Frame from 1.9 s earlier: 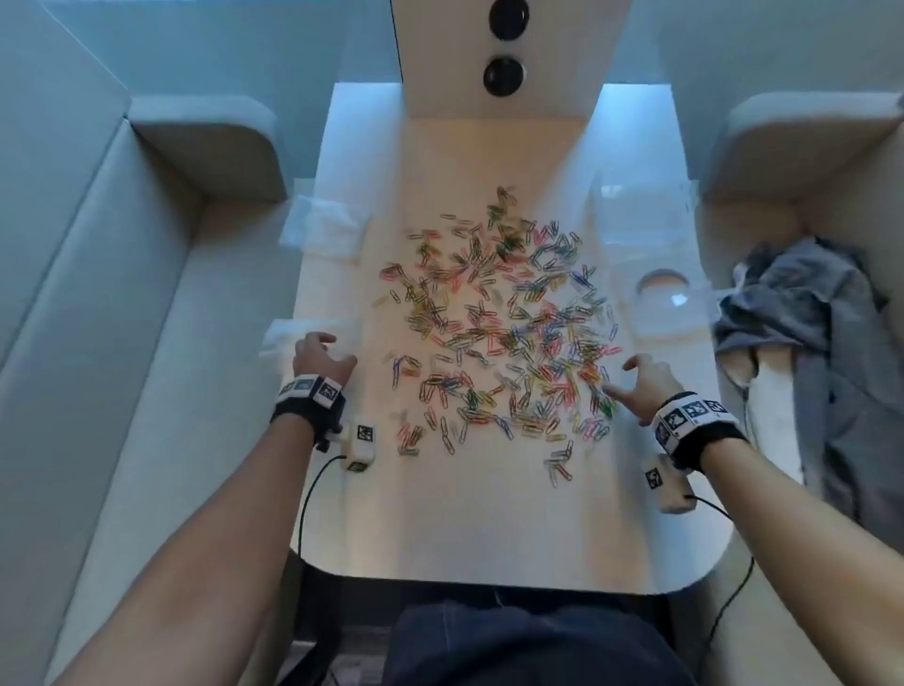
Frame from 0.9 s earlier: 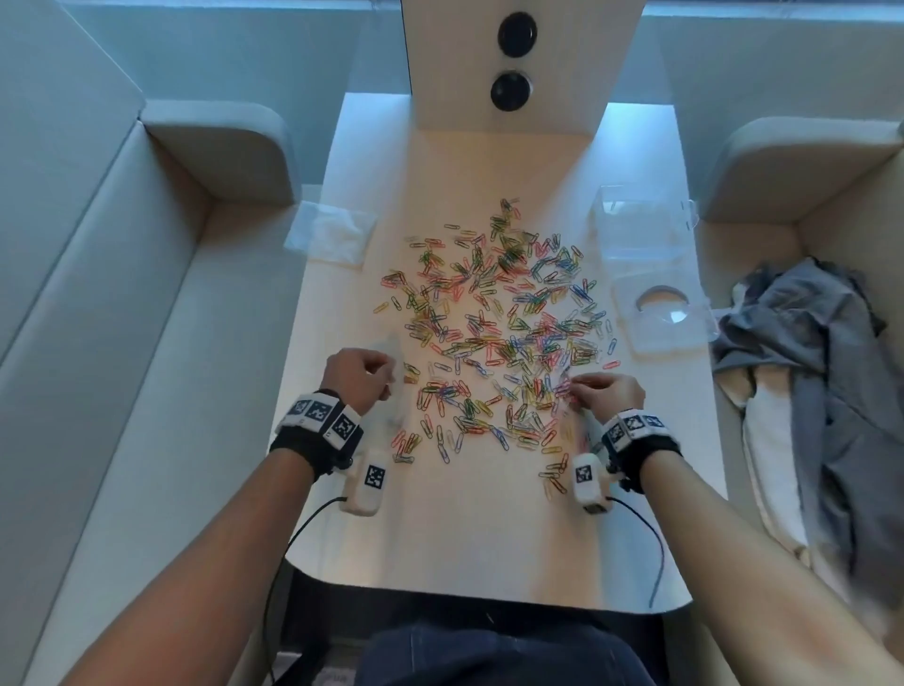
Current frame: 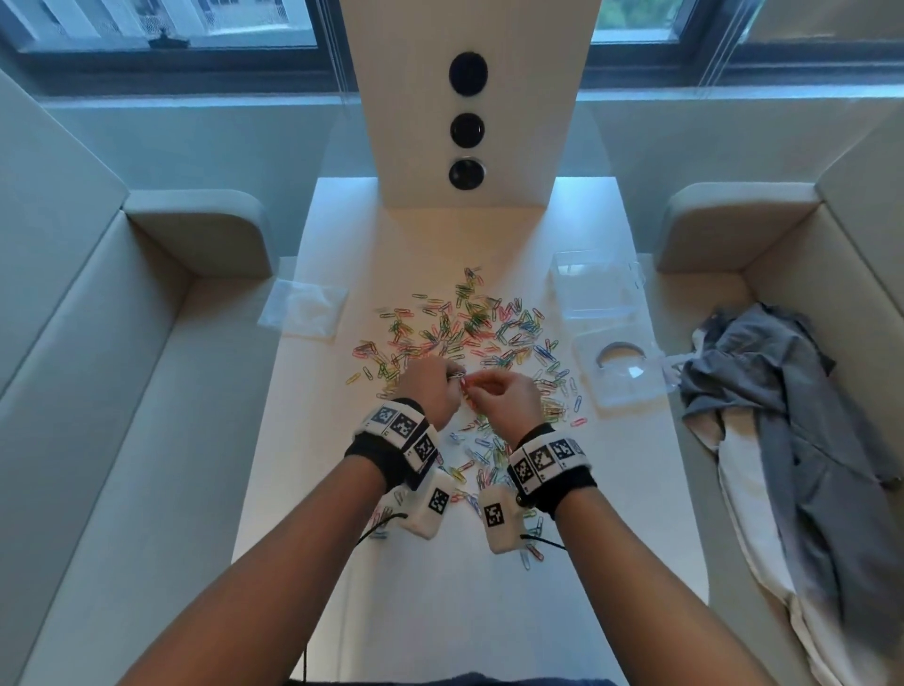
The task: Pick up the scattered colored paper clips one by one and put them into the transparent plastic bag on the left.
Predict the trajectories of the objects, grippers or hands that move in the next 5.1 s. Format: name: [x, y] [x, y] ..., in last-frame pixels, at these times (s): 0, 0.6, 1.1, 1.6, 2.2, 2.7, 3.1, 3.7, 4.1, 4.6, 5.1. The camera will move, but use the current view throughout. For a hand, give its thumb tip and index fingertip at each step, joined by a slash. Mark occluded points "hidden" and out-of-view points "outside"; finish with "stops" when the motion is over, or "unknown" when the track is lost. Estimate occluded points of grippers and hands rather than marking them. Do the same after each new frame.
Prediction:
small transparent plastic bag: [458, 402] [479, 390] [337, 364] [325, 443] [341, 451] [384, 453] [374, 459] [280, 449] [343, 454] [353, 459] [393, 456]
left hand: [454, 375]/[464, 376] [468, 380]/[478, 377] [320, 343]/[336, 327] [307, 442]/[321, 429] [359, 456]/[368, 443] [388, 447]/[396, 438] [370, 445]/[379, 433] [268, 446]/[282, 433] [336, 452]/[348, 441] [374, 456]/[382, 444] [397, 450]/[401, 439]
right hand: [474, 389]/[468, 382] [486, 392]/[484, 379] [388, 490]/[373, 467] [437, 507]/[407, 491] [440, 429]/[434, 430] [407, 462]/[395, 446] [387, 452]/[374, 453] [364, 492]/[354, 444] [430, 477]/[416, 468] [449, 425]/[451, 418] [414, 447]/[409, 442]

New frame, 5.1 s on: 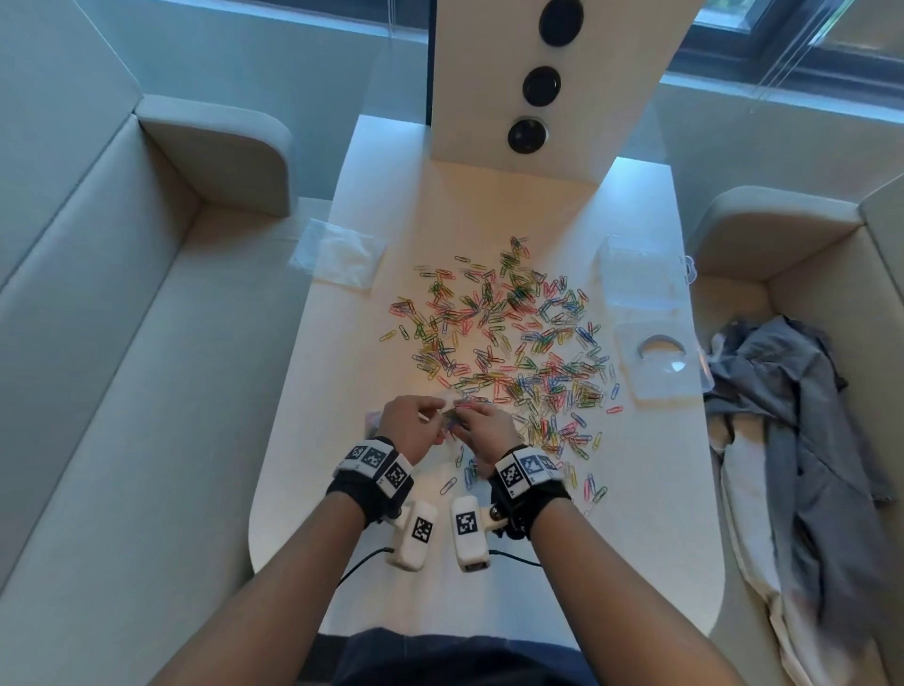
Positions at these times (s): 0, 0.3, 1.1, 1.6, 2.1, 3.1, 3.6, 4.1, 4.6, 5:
small transparent plastic bag: [438, 421] [445, 421] [439, 419] [426, 423] [436, 431] [445, 420] [374, 398] [397, 429] [442, 435] [452, 440]
left hand: [441, 416]/[444, 405] [447, 417]/[458, 414] [433, 409]/[439, 395] [420, 406]/[426, 391] [435, 421]/[438, 410] [443, 415]/[450, 406] [358, 380]/[372, 366] [391, 418]/[405, 404] [442, 438]/[454, 431] [457, 430]/[471, 417]
right hand: [456, 415]/[452, 410] [449, 431]/[450, 413] [512, 406]/[517, 396] [518, 474]/[543, 441] [546, 448]/[543, 442] [454, 415]/[447, 425] [418, 452]/[403, 441] [510, 480]/[485, 460] [520, 412]/[516, 404] [477, 415]/[468, 414]

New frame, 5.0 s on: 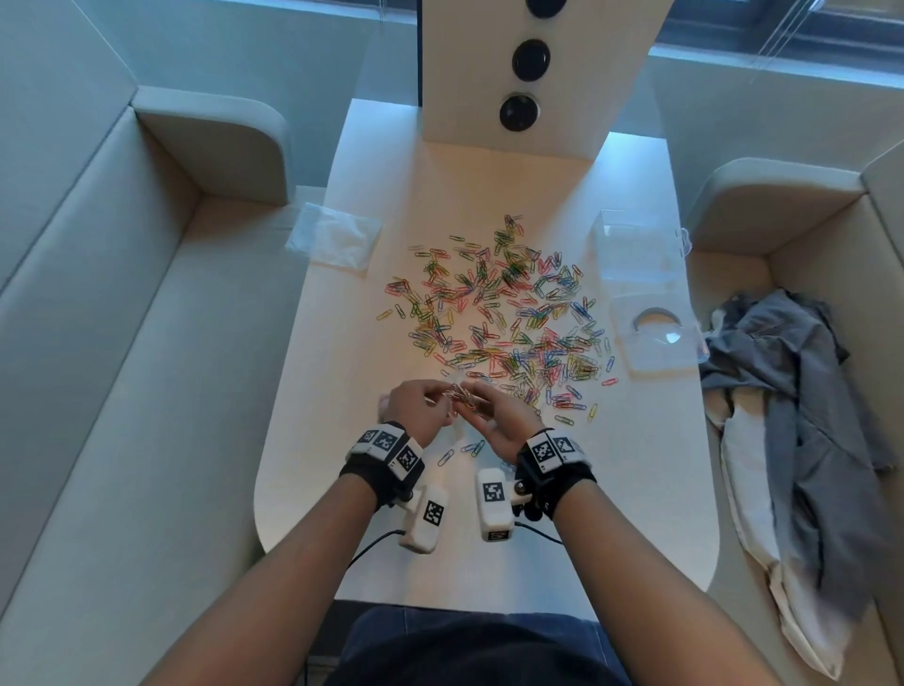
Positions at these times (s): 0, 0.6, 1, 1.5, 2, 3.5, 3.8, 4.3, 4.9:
small transparent plastic bag: [446, 410] [458, 421] [463, 414] [444, 403] [439, 421] [504, 429] [478, 430] [461, 412] [473, 397]
left hand: [451, 401]/[464, 387] [464, 405]/[473, 403] [467, 400]/[478, 392] [432, 396]/[442, 383] [429, 412]/[440, 395] [499, 424]/[504, 411] [468, 407]/[476, 393] [449, 383]/[460, 372] [472, 369]/[472, 361]
right hand: [471, 386]/[462, 386] [468, 419]/[461, 411] [471, 410]/[466, 401] [527, 463]/[560, 417] [501, 446]/[523, 411] [509, 428]/[500, 420] [550, 485]/[562, 464] [519, 417]/[539, 399] [529, 383]/[531, 379]

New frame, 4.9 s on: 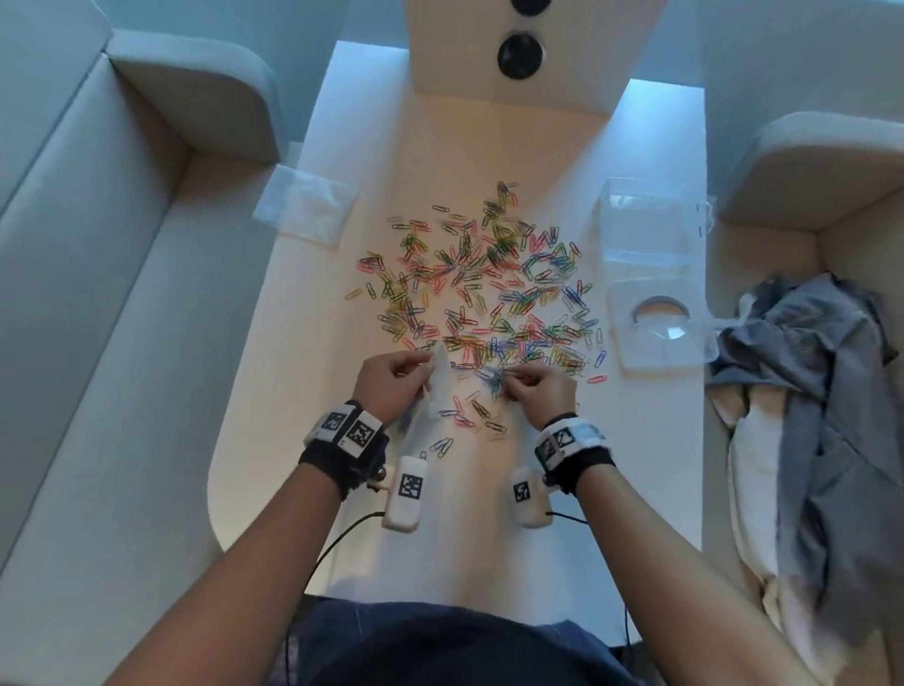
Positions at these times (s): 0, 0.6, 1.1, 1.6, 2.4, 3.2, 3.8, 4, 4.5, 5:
small transparent plastic bag: [431, 395] [454, 408] [459, 397] [420, 385] [387, 380] [450, 376] [452, 383] [435, 384] [424, 386] [446, 380]
left hand: [430, 364]/[433, 354] [457, 376]/[468, 369] [465, 372]/[473, 362] [402, 354]/[413, 343] [379, 356]/[389, 344] [447, 365]/[452, 356] [449, 366]/[459, 356] [427, 359]/[440, 350] [415, 359]/[425, 354] [443, 361]/[442, 359]
right hand: [502, 378]/[506, 373] [470, 385]/[465, 381] [474, 374]/[466, 374] [496, 359]/[473, 363] [513, 409]/[494, 392] [471, 380]/[464, 361] [460, 376]/[455, 366] [514, 373]/[538, 349] [530, 359]/[525, 351] [537, 349]/[532, 340]

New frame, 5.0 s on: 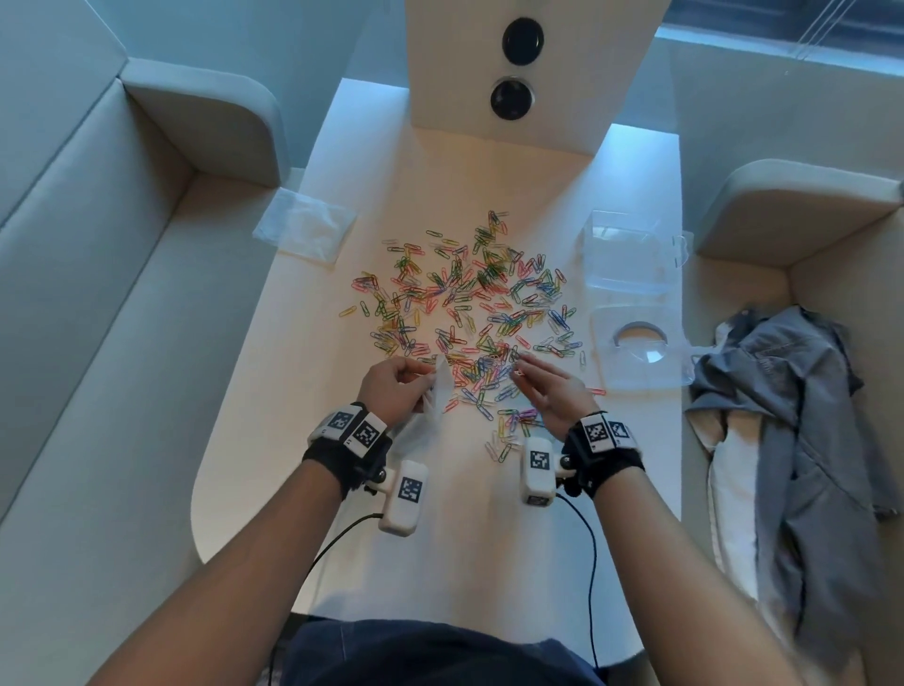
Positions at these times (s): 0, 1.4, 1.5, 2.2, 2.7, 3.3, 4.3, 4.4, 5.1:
small transparent plastic bag: [435, 395] [438, 402] [425, 403] [412, 413] [430, 405] [380, 401] [335, 364] [343, 363] [371, 364]
left hand: [432, 376]/[432, 374] [429, 377]/[437, 374] [413, 375]/[420, 372] [409, 385]/[414, 382] [424, 386]/[433, 383] [356, 367]/[372, 365] [323, 345]/[337, 340] [331, 343]/[345, 338] [364, 344]/[377, 340]
right hand: [523, 367]/[519, 359] [496, 402]/[504, 378] [504, 441]/[545, 385] [496, 407]/[498, 403] [445, 393]/[440, 388] [392, 344]/[394, 347] [414, 324]/[410, 325] [419, 321]/[419, 315] [380, 354]/[373, 348]

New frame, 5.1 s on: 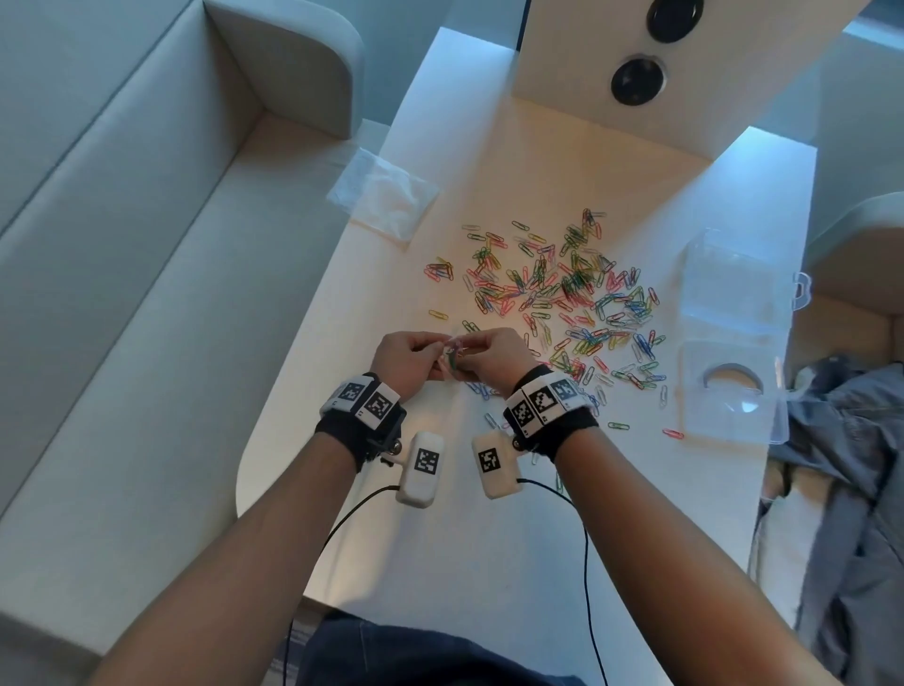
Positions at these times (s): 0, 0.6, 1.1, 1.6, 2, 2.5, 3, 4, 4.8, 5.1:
small transparent plastic bag: [441, 369] [431, 361] [376, 355] [402, 368] [424, 374] [441, 378] [410, 383] [439, 389] [459, 398] [454, 402]
left hand: [438, 347]/[451, 343] [429, 335]/[442, 332] [354, 322]/[367, 318] [397, 344]/[411, 341] [419, 353]/[432, 352] [438, 358]/[448, 354] [405, 346]/[419, 341] [434, 369]/[449, 369] [461, 375]/[478, 371] [462, 370]/[480, 367]
right hand: [454, 361]/[447, 353] [454, 351]/[443, 352] [416, 300]/[422, 267] [485, 369]/[472, 355] [506, 333]/[506, 326] [457, 374]/[451, 366] [479, 341]/[456, 338] [549, 370]/[549, 366] [468, 386]/[465, 383] [477, 382]/[463, 381]

